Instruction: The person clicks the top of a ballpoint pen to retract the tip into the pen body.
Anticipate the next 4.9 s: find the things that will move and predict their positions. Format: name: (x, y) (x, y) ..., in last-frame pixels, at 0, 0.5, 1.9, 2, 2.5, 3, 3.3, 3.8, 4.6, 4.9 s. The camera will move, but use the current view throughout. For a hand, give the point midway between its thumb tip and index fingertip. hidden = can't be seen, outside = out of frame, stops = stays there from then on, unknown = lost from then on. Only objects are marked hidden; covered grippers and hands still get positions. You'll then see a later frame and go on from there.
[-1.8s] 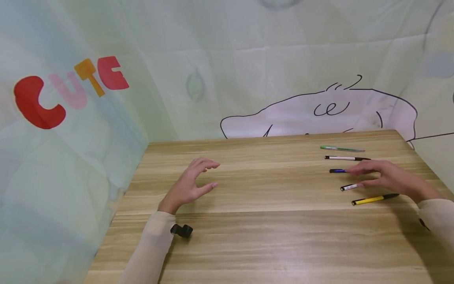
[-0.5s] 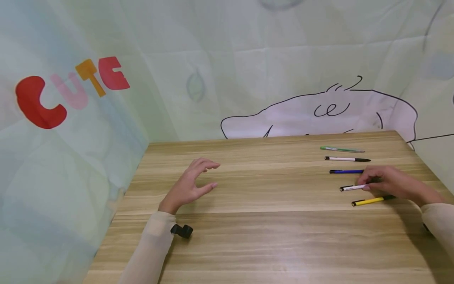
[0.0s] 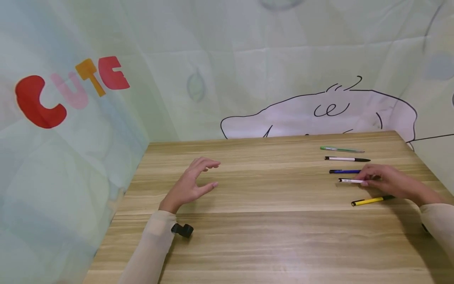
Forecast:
white ballpoint pen with black grip: (360, 181) (355, 175) (329, 157) (328, 155) (321, 151) (313, 151) (308, 151) (299, 150) (288, 150) (286, 149)
left hand: (211, 174) (212, 171) (227, 163) (229, 162) (235, 159) (242, 156) (248, 155) (257, 152) (270, 148) (272, 146)
right hand: (347, 182) (343, 175) (318, 160) (317, 159) (310, 154) (302, 154) (297, 153) (288, 151) (277, 151) (275, 151)

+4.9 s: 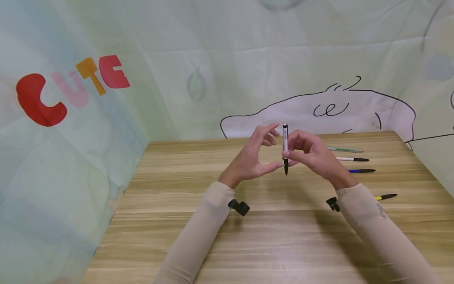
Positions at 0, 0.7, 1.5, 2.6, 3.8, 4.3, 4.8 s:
white ballpoint pen with black grip: (286, 148) (281, 149) (278, 149) (280, 151) (302, 159) (313, 162) (322, 163)
left hand: (272, 145) (274, 145) (272, 144) (261, 145) (224, 161) (216, 165) (210, 167)
right hand: (275, 150) (270, 151) (267, 151) (269, 154) (291, 162) (302, 163) (312, 164)

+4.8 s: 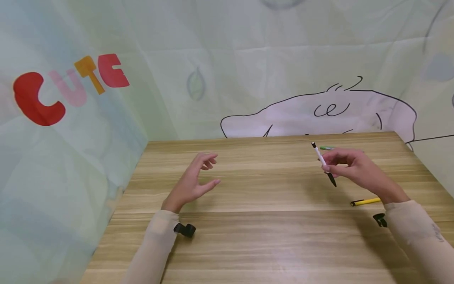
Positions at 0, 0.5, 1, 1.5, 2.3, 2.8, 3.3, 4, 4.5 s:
white ballpoint pen with black grip: (323, 164) (336, 166) (345, 167) (350, 168) (354, 176) (358, 181) (356, 186) stops
right hand: (313, 165) (325, 167) (333, 167) (338, 170) (341, 175) (344, 180) (345, 186) stops

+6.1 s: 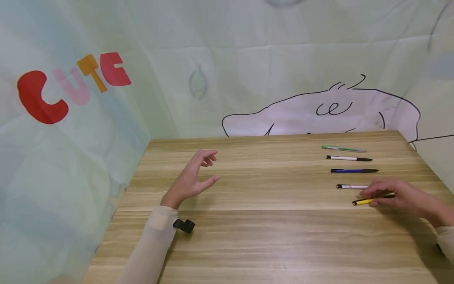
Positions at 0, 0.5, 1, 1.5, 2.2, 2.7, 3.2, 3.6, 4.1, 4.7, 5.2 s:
yellow ballpoint pen with black grip: (373, 200) (375, 200) (374, 201) (371, 193) (359, 178) (347, 171) (339, 163) (334, 157) (324, 154) (312, 152) (301, 152)
left hand: (211, 164) (210, 165) (210, 165) (211, 164) (216, 161) (221, 159) (222, 158) (227, 156) (234, 154) (246, 152) (255, 152)
right hand: (354, 198) (356, 201) (360, 202) (357, 194) (346, 179) (335, 173) (327, 165) (321, 158) (312, 156) (300, 153) (290, 152)

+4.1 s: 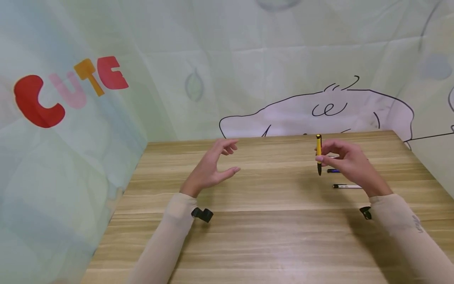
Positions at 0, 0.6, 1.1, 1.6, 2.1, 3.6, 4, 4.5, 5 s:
yellow ballpoint pen with black grip: (319, 154) (307, 152) (297, 152) (289, 152) (284, 152) (277, 150) stops
left hand: (231, 155) (242, 153) (251, 152) (260, 150) (268, 149) (271, 146) (270, 145) (269, 146) (259, 145)
right hand: (308, 156) (296, 153) (286, 152) (278, 152) (273, 152) (266, 149) stops

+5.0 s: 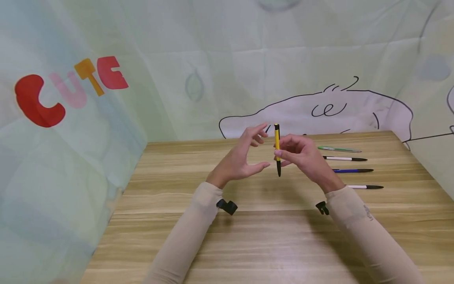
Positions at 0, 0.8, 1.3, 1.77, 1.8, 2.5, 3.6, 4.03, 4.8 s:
yellow ballpoint pen with black grip: (278, 151) (287, 155) (297, 161) (308, 168) (310, 169) (331, 183) (357, 197) (359, 202) hidden
left hand: (259, 145) (237, 154) (226, 158) (217, 162) (217, 162) (209, 164) (207, 164) unknown
right hand: (266, 151) (275, 155) (285, 160) (297, 169) (298, 170) (317, 183) (341, 196) (345, 201) unknown

